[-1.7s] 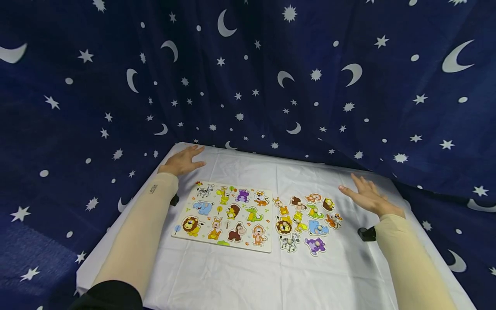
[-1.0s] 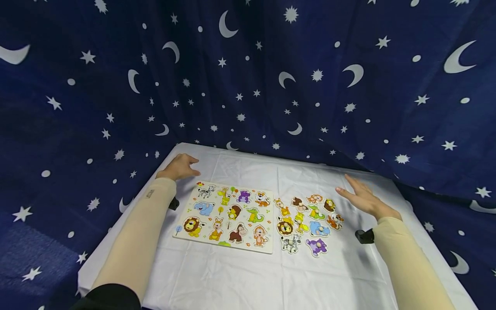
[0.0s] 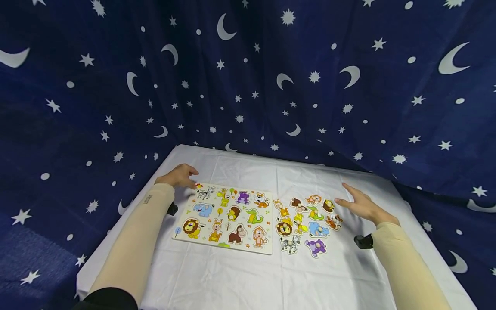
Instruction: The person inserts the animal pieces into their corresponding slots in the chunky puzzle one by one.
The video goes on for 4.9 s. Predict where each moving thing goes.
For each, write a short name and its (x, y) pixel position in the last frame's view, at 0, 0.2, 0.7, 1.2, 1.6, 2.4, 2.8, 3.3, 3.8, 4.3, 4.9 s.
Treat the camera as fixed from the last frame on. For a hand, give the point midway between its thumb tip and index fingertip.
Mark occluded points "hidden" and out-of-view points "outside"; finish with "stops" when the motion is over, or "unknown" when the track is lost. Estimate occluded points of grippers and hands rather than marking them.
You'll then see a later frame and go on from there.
left hand: (200, 181) (200, 184) (201, 188) (203, 191) (201, 194) stops

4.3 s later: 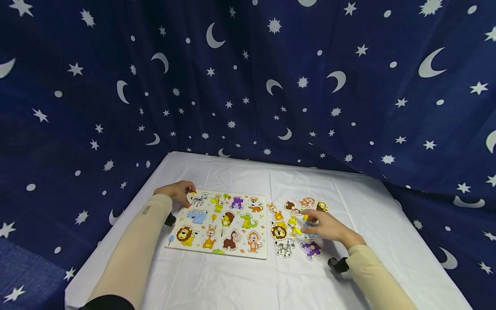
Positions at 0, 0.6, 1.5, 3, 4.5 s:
zebra puzzle piece: (284, 249) (284, 249) (283, 248) (282, 249) (263, 235)
right hand: (307, 223) (302, 240) (291, 249) (289, 253) (270, 237)

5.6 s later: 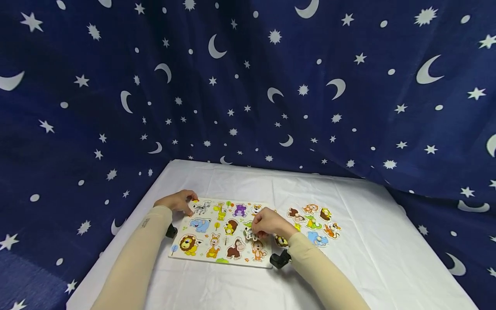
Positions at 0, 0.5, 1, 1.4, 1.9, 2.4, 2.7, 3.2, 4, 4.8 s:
zebra puzzle piece: (250, 233) (243, 229) (234, 222) (228, 218) (224, 217) (216, 215) (210, 211) (208, 208) (200, 208) (197, 209)
right hand: (259, 235) (249, 230) (241, 224) (236, 221) (232, 218) (225, 216) (221, 213) (217, 210) (209, 208) (204, 210)

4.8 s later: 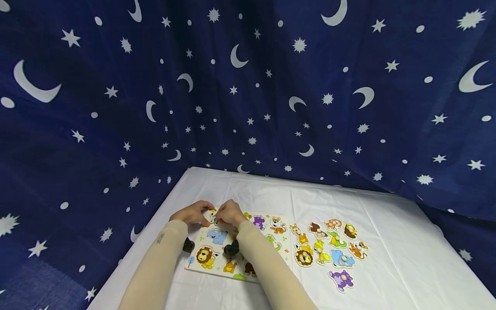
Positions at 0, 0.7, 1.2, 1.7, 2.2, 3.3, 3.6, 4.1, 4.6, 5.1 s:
right hand: (221, 221) (220, 221) (221, 222) (223, 225) (227, 229) (243, 231) (251, 233) (257, 235) (263, 237) (274, 241)

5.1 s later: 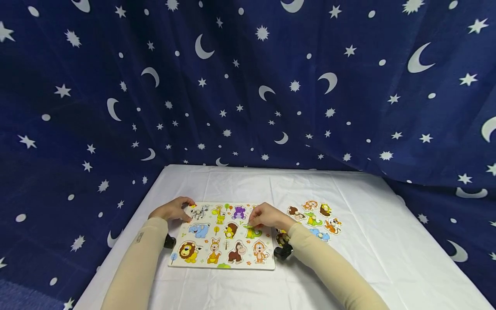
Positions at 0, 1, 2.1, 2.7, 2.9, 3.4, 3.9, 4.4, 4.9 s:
right hand: (254, 228) (277, 229) (297, 231) (304, 235) (305, 235) (306, 236) (307, 238) (304, 237) (302, 234)

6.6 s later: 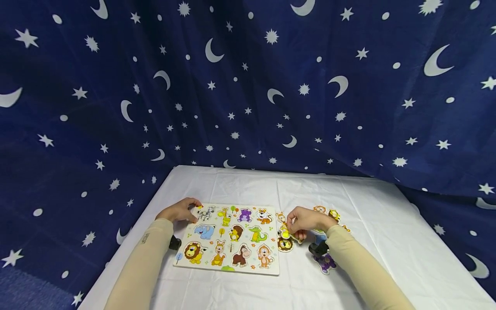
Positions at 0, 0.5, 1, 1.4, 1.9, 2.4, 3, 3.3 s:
yellow giraffe puzzle piece: (288, 235) (283, 232) (276, 226) (272, 224) (266, 221) (262, 219) (253, 218) (249, 217)
right hand: (298, 236) (292, 233) (285, 229) (280, 227) (275, 222) (269, 220) (259, 218) (256, 217)

